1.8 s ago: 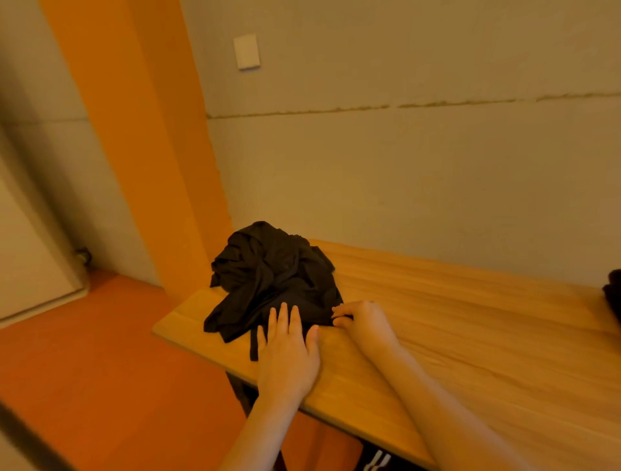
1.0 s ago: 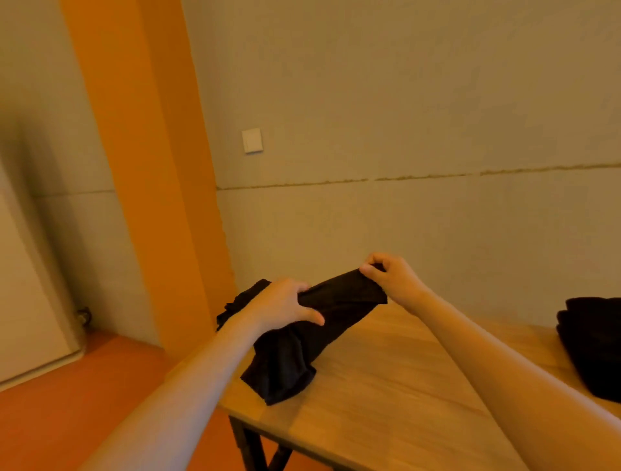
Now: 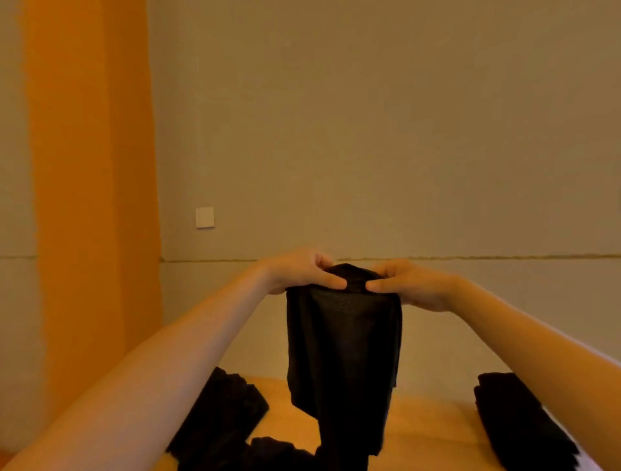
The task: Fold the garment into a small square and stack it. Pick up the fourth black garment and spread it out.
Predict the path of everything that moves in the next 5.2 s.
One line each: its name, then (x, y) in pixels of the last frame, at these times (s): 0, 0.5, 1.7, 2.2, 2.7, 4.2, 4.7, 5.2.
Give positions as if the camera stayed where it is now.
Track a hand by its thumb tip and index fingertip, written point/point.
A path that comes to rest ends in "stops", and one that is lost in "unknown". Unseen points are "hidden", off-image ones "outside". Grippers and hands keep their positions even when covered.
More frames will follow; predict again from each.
black sleeveless shirt: (344, 369) (332, 364) (351, 374) (361, 374) (367, 363) (386, 285) (386, 293) (405, 313)
left hand: (346, 280)/(345, 284) (295, 245)/(300, 258) (302, 272)/(290, 282) (279, 243)/(271, 264) (260, 227)/(265, 238) (237, 131)/(239, 134) (222, 135)/(227, 137) (225, 143)/(229, 143)
right hand: (360, 288)/(348, 290) (412, 266)/(408, 281) (418, 280)/(427, 293) (488, 287)/(484, 290) (517, 264)/(509, 261) (573, 108)/(576, 108) (578, 99)/(582, 98) (598, 100)/(605, 96)

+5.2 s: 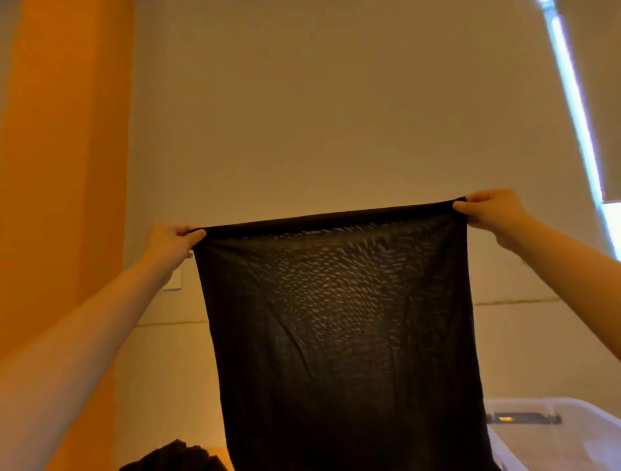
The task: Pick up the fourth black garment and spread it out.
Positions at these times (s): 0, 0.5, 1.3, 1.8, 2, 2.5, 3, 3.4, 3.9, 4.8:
black sleeveless shirt: (344, 359) (336, 338) (336, 320) (330, 317) (336, 412) outside outside outside outside outside
left hand: (202, 229)/(205, 227) (178, 189)/(182, 189) (250, 242)/(249, 241) (224, 285)/(234, 283) (206, 411)/(217, 410) outside outside outside outside outside
right hand: (452, 204)/(456, 202) (463, 172)/(464, 172) (408, 231)/(411, 230) (421, 268)/(419, 267) (446, 394)/(451, 400) outside outside outside outside outside

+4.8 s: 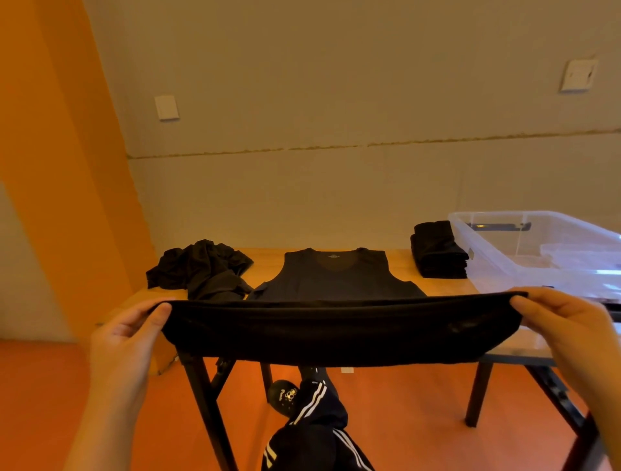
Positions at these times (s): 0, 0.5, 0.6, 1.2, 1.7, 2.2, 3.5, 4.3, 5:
black sleeveless shirt: (340, 306) (341, 317) (343, 321) (340, 319) (342, 301) (334, 276) (335, 289) (336, 301) (332, 278)
left hand: (166, 304)/(177, 298) (177, 307)/(186, 299) (175, 306)/(185, 301) (155, 268)/(160, 262) (209, 242)/(215, 236) (255, 222)/(255, 223) (309, 278)/(304, 267) (297, 259)/(286, 251) (278, 304)/(269, 292)
right hand: (541, 309)/(503, 286) (501, 293)/(491, 299) (502, 300)/(490, 299) (536, 274)/(525, 267) (466, 238)/(460, 236) (406, 215)/(406, 221) (354, 283)/(359, 267) (367, 257)/(380, 248) (417, 305)/(409, 286)

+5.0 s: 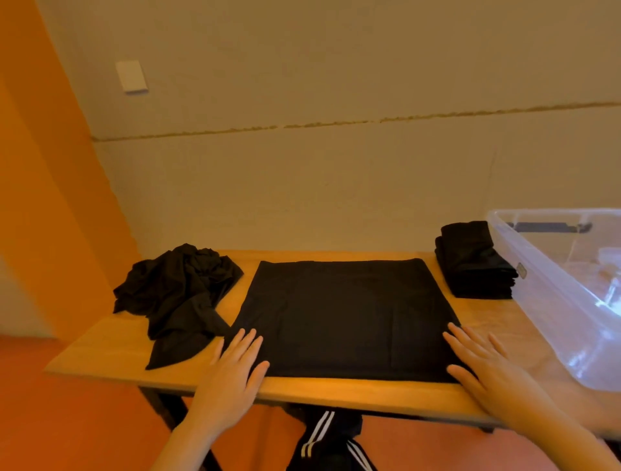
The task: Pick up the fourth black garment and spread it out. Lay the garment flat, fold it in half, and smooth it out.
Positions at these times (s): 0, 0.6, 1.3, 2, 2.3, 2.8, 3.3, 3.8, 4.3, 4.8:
black sleeveless shirt: (344, 316) (350, 341) (356, 358) (347, 327) (344, 329) (346, 328) (348, 327) (350, 326) (352, 324) (356, 324)
left hand: (273, 356)/(262, 326) (221, 399)/(234, 380) (184, 330)/(198, 328) (246, 284)/(246, 283) (244, 291)/(244, 286) (242, 288)/(250, 283) (283, 313)/(265, 294) (266, 328)/(253, 303) (311, 346)/(297, 315) (275, 312)/(266, 292)
right hand: (473, 377)/(446, 321) (479, 410)/(453, 375) (552, 376)/(506, 339) (441, 280)/(442, 272) (437, 294)/(441, 280) (431, 294)/(426, 277) (415, 310)/(419, 285) (423, 318)/(424, 290) (463, 345)/(455, 309) (445, 327)/(441, 304)

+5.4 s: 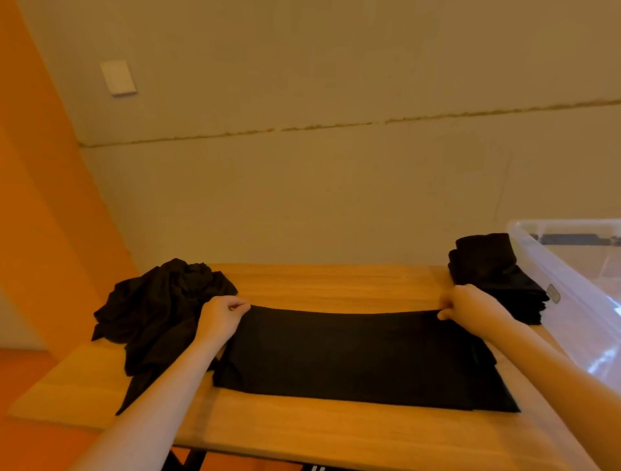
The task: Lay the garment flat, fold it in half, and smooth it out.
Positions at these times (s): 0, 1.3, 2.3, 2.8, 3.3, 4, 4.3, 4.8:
black sleeveless shirt: (349, 355) (351, 312) (367, 250) (346, 210) (359, 264) (346, 352) (342, 348) (355, 381)
left hand: (247, 303)/(248, 300) (215, 248)/(220, 257) (113, 69)/(119, 82) (128, 109)/(129, 115) (150, 104)/(159, 115) (279, 326)/(282, 304) (266, 417)/(272, 399) (234, 466)/(259, 454)
right hand: (436, 311)/(442, 311) (466, 235)/(458, 243) (579, 35)/(564, 40) (551, 62)/(540, 61) (535, 83)/(527, 84) (394, 299)/(385, 281) (425, 402)/(406, 369) outside

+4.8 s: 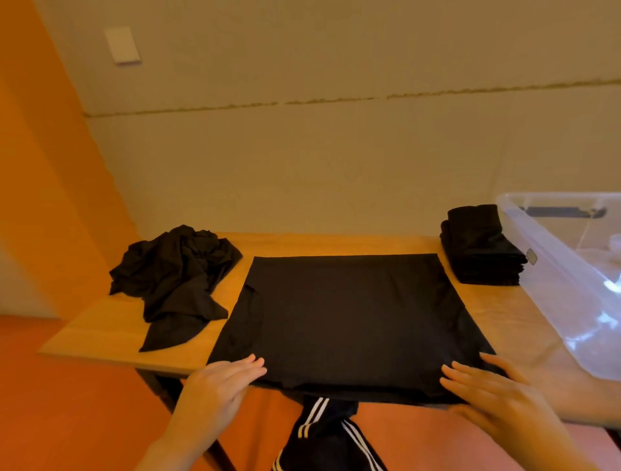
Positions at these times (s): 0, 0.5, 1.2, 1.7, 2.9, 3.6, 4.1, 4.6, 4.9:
black sleeveless shirt: (349, 322) (357, 332) (346, 315) (348, 316) (346, 309) (340, 302) (370, 303) (391, 305) (389, 297)
left hand: (245, 386)/(266, 381) (252, 339)/(260, 351) (254, 278)/(259, 283) (260, 282)/(260, 277) (247, 265)/(247, 272) (343, 298)/(310, 278) (307, 273)/(278, 250) (352, 275)/(331, 250) (427, 344)/(401, 303)
right hand: (442, 393)/(432, 398) (496, 354)/(468, 355) (418, 260)/(414, 263) (415, 282)/(411, 262) (431, 266)/(433, 267) (395, 279)/(388, 257) (438, 325)/(443, 296) (487, 373)/(450, 319) (456, 380)/(449, 327)

